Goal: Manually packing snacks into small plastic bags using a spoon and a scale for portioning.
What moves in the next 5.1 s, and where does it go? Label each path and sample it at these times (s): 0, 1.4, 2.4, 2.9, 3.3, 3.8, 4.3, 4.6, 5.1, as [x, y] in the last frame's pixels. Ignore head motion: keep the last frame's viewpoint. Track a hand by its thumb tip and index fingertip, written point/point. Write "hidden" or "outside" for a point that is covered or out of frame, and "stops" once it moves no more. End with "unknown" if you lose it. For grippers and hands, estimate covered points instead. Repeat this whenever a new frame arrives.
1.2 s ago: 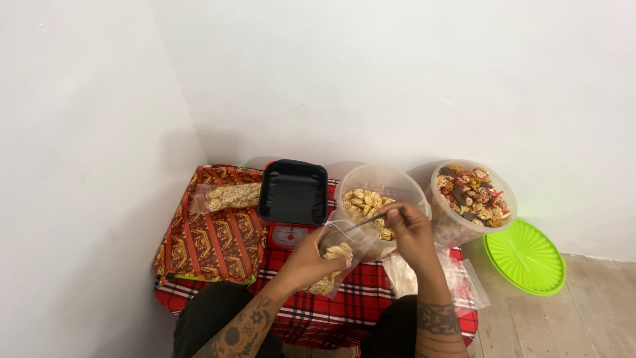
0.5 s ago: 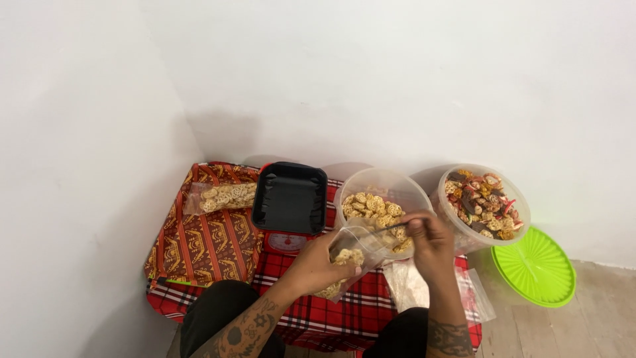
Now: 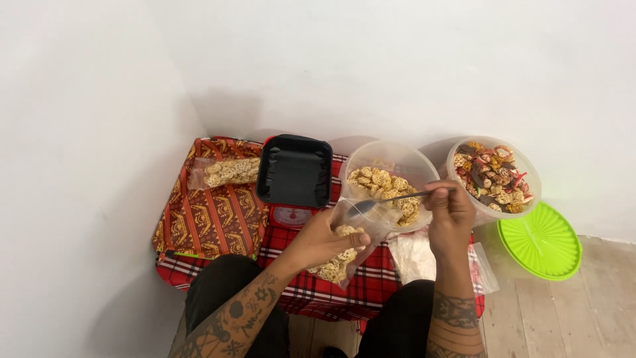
metal spoon: [392, 199] [381, 205] [381, 197] [391, 201] [390, 199] [392, 196] [389, 202] [380, 210] [382, 207]
left hand: [373, 241]/[365, 224] [367, 238]/[353, 223] [359, 219]/[354, 224] [344, 200]/[354, 205] [338, 198]/[350, 205] [339, 198]/[347, 204] [342, 203]/[354, 205] stops
right hand: [441, 187]/[425, 188] [423, 188]/[409, 191] [434, 183]/[419, 182] [449, 181]/[433, 190] [453, 182]/[433, 190] [458, 181]/[437, 187] [447, 181]/[428, 190] [409, 188]/[399, 197] [420, 184]/[408, 194]

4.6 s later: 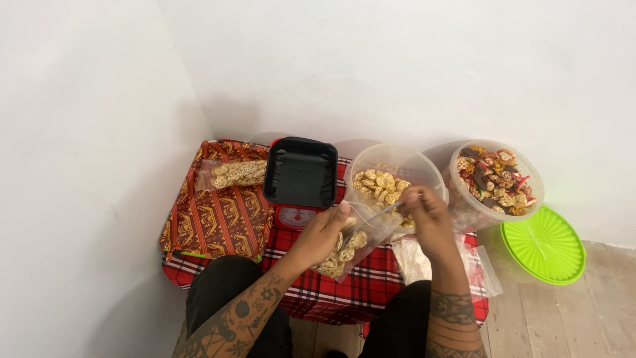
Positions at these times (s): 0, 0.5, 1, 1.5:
right hand: [410, 191]/[400, 199] [422, 187]/[410, 197] [420, 187]/[410, 198] [428, 185]/[415, 195]

